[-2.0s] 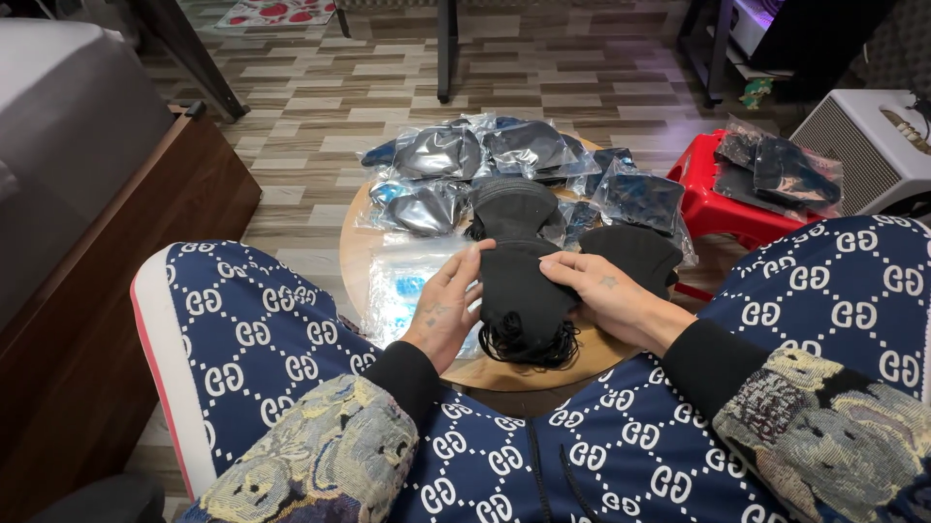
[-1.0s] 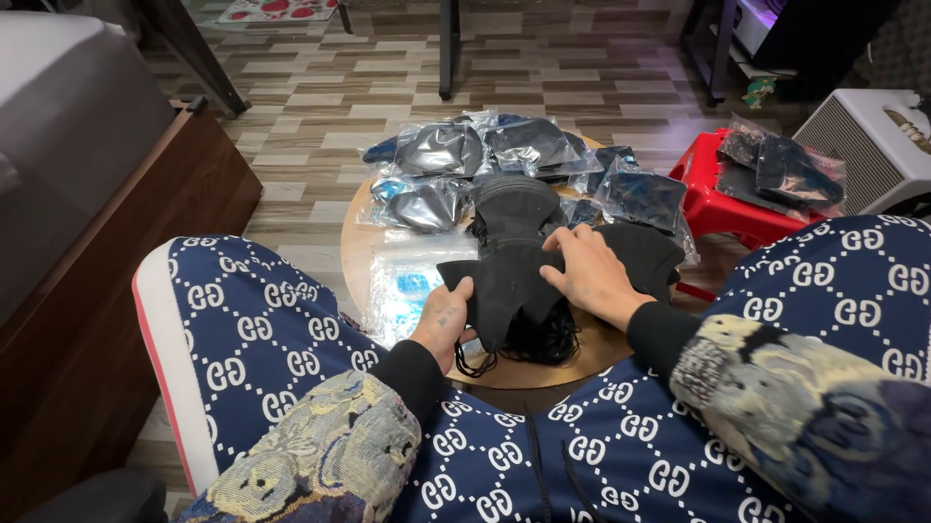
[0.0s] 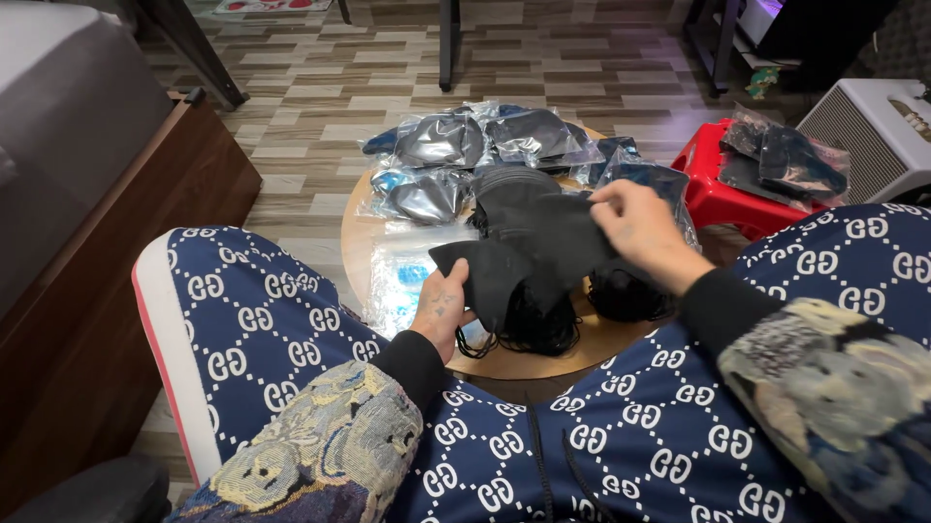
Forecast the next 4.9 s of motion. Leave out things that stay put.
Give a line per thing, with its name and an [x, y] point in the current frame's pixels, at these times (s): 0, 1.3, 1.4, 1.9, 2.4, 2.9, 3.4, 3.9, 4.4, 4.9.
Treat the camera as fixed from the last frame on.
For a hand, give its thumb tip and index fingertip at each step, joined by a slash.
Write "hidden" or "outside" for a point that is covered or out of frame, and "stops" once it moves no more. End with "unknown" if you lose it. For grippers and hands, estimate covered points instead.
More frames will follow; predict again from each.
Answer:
stack of black face masks: [483, 279] [519, 286] [521, 285] [524, 279] [482, 286] [484, 284] [486, 286] [475, 275] [512, 290] [515, 284]
black face mask: [567, 237] [525, 282] [525, 282] hidden hidden hidden hidden hidden hidden hidden
black face mask: hidden hidden hidden hidden [529, 260] [530, 263] [538, 261] [557, 264] [524, 285] [523, 278]
left hand: [467, 253]/[464, 261] [497, 242]/[506, 266] [498, 223]/[507, 249] [469, 232]/[500, 228] [474, 260]/[467, 275] [475, 259]/[466, 272] [476, 258]/[467, 273] [467, 252]/[460, 265] [514, 259]/[515, 273] [496, 241]/[503, 266]
right hand: [597, 209]/[591, 201] [541, 255]/[539, 265] [543, 258]/[537, 269] [543, 254]/[537, 273] [541, 265]/[537, 267] [540, 285]/[546, 266] [565, 242]/[566, 227] [580, 233]/[573, 233] [529, 262]/[535, 256] [544, 246]/[546, 253]

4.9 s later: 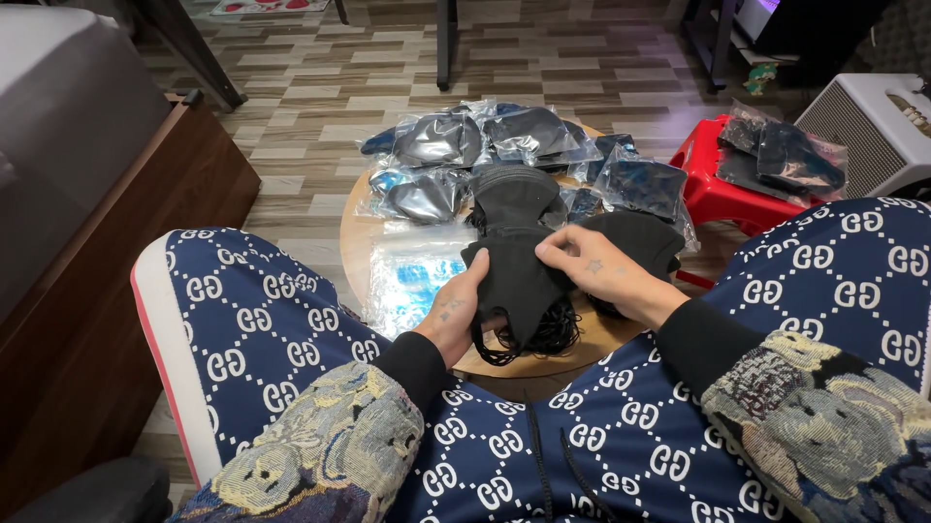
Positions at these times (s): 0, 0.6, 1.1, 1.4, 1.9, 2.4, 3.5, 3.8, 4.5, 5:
stack of black face masks: [515, 285] [520, 278] [496, 290] [494, 292] [496, 292] [484, 281] [520, 289] [522, 284] [522, 284] [491, 280]
black face mask: hidden hidden [528, 261] [531, 262] [541, 260] [590, 242] [526, 283] hidden hidden hidden
left hand: [496, 242]/[502, 267] [467, 229]/[492, 222] [481, 267]/[475, 284] [484, 266]/[478, 278] [487, 265]/[479, 277] [472, 256]/[460, 267] [503, 245]/[509, 270] [488, 235]/[507, 231] [507, 244]/[520, 251] [479, 268]/[470, 274]
right hand: [543, 247]/[545, 254] [543, 252]/[535, 272] [547, 267]/[555, 264] [558, 273]/[573, 239] [568, 257]/[579, 238] [616, 219]/[613, 212] [550, 263]/[556, 255] [550, 255]/[541, 265] [542, 247]/[535, 262] [547, 268]/[541, 266]

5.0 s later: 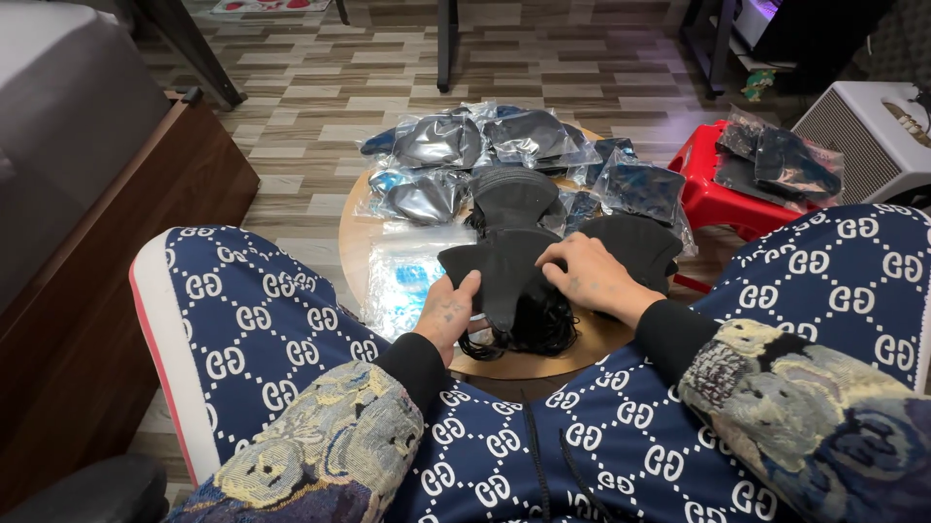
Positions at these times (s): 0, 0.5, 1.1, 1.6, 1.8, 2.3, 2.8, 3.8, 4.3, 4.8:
stack of black face masks: [492, 279] [491, 278] [492, 277] [490, 272] [514, 289] [521, 287] [522, 288] [509, 284] [498, 281] [496, 282]
black face mask: [528, 259] [530, 258] [549, 249] [564, 273] [523, 284] [526, 282] hidden hidden hidden hidden
left hand: [481, 267]/[471, 273] [482, 263]/[471, 264] [482, 264]/[472, 268] [486, 255]/[481, 260] [501, 260]/[502, 265] [525, 260]/[529, 275] [503, 249]/[514, 264] [496, 265]/[498, 277] [483, 261]/[478, 270] [483, 262]/[477, 270]
right hand: [548, 268]/[542, 266] [546, 275]/[548, 262] [563, 238]/[567, 228] [579, 244]/[569, 246] [539, 263]/[534, 260] [543, 262]/[549, 258] [545, 257]/[543, 266] [533, 248]/[534, 257] [552, 267]/[564, 231] [562, 256]/[572, 234]

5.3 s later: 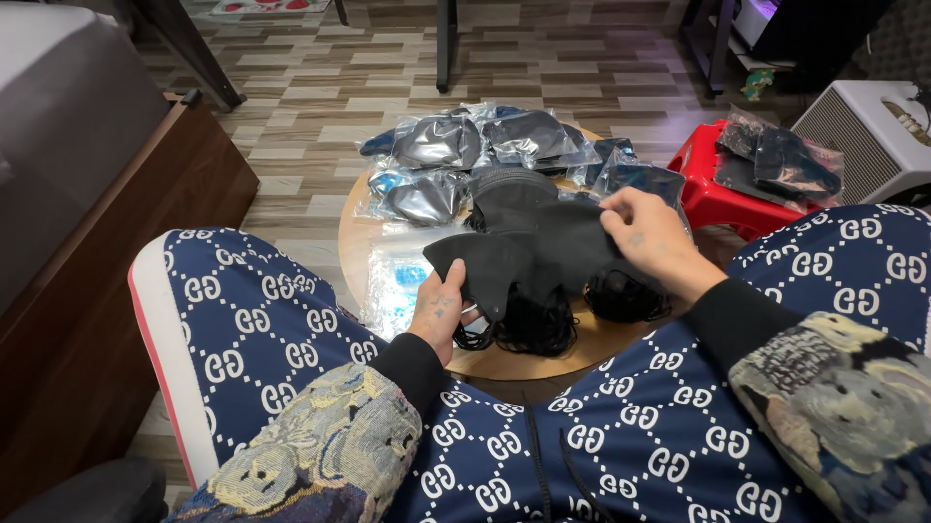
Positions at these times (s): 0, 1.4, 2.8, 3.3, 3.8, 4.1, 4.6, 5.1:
stack of black face masks: [480, 272] [520, 285] [499, 288] [504, 292] [498, 288] [474, 273] [507, 289] [520, 285]
black face mask: [579, 241] [525, 281] hidden hidden hidden hidden hidden hidden
black face mask: hidden hidden [529, 260] [534, 256] [547, 253] [573, 253] [520, 280] [523, 281]
left hand: [466, 255]/[462, 261] [498, 249]/[508, 270] [487, 269]/[480, 279] [487, 272]/[479, 279] [484, 267]/[476, 273] [459, 257]/[451, 262] [504, 260]/[500, 271] [495, 229]/[509, 267]
right hand: [603, 216]/[601, 210] [552, 249]/[555, 248] [552, 262]/[560, 245] [557, 271]/[573, 236] [568, 237]/[571, 230] [596, 225]/[595, 226] [552, 260]/[554, 257] [550, 259]/[556, 260]

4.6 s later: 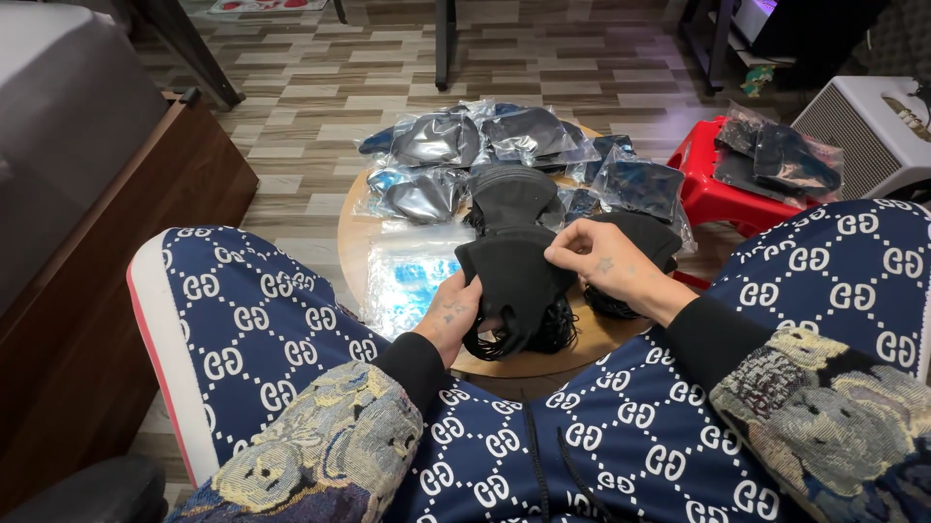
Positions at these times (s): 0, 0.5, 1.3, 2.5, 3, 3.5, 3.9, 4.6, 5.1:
stack of black face masks: [506, 285] [519, 282] [520, 278] [481, 277] [483, 277] [479, 273] [506, 283] [512, 278] [518, 274]
black face mask: hidden hidden hidden [528, 256] [543, 250] [545, 263] [516, 278] [515, 276] hidden
left hand: [504, 256]/[500, 267] [494, 225]/[508, 263] [466, 225]/[501, 223] [465, 259]/[450, 267] [470, 256]/[456, 264] [467, 250]/[459, 260] [499, 255]/[497, 260] [491, 245]/[507, 263] [463, 227]/[497, 222]
right hand: [552, 256]/[553, 253] [549, 256]/[556, 256] [537, 248]/[525, 271] [542, 272]/[545, 256] [565, 233]/[565, 225] [561, 234]/[552, 230] [535, 249]/[538, 248] [529, 244]/[530, 265] [533, 240]/[524, 269]

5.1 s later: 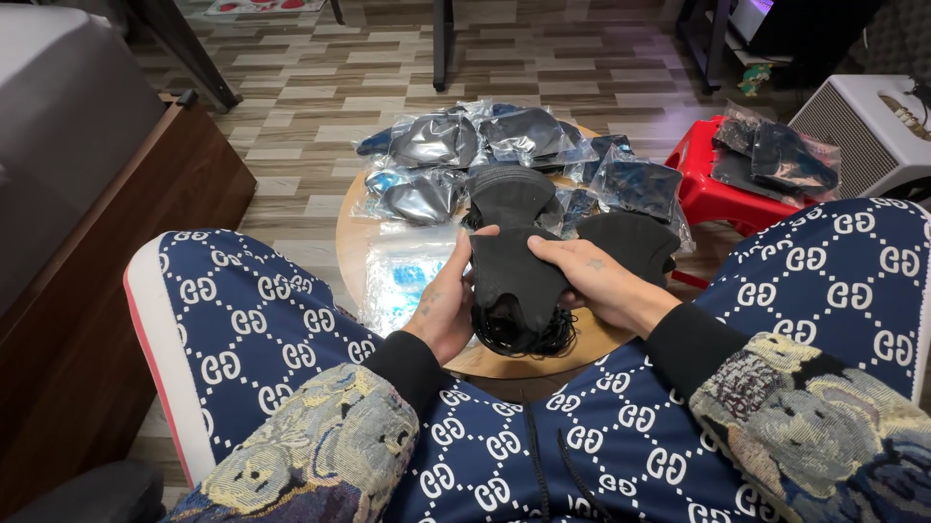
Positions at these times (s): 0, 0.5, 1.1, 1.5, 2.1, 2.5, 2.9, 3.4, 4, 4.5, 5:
stack of black face masks: [518, 276] [502, 285] [488, 285] [486, 283] [474, 270] [507, 287] [514, 285] [518, 276] [518, 275] [498, 280] [479, 272]
black face mask: hidden hidden [528, 256] [534, 258] [576, 253] [516, 280] [519, 279] hidden hidden hidden hidden
left hand: [463, 229]/[497, 224] [492, 263]/[496, 275] [476, 260]/[455, 273] [475, 262]/[458, 271] [461, 251]/[453, 262] [507, 259]/[493, 258] [502, 244]/[507, 260] [480, 225]/[507, 240] [465, 223]/[500, 214] [486, 263]/[484, 275] [467, 263]/[454, 272]
right hand: [533, 241]/[524, 271] [524, 238]/[532, 264] [545, 279]/[550, 265] [560, 264]/[560, 248] [600, 231]/[596, 222] [539, 259]/[538, 252] [542, 258]/[546, 257] [539, 247]/[535, 264] [534, 237]/[527, 258] [531, 234]/[536, 256] [542, 276]/[537, 270]

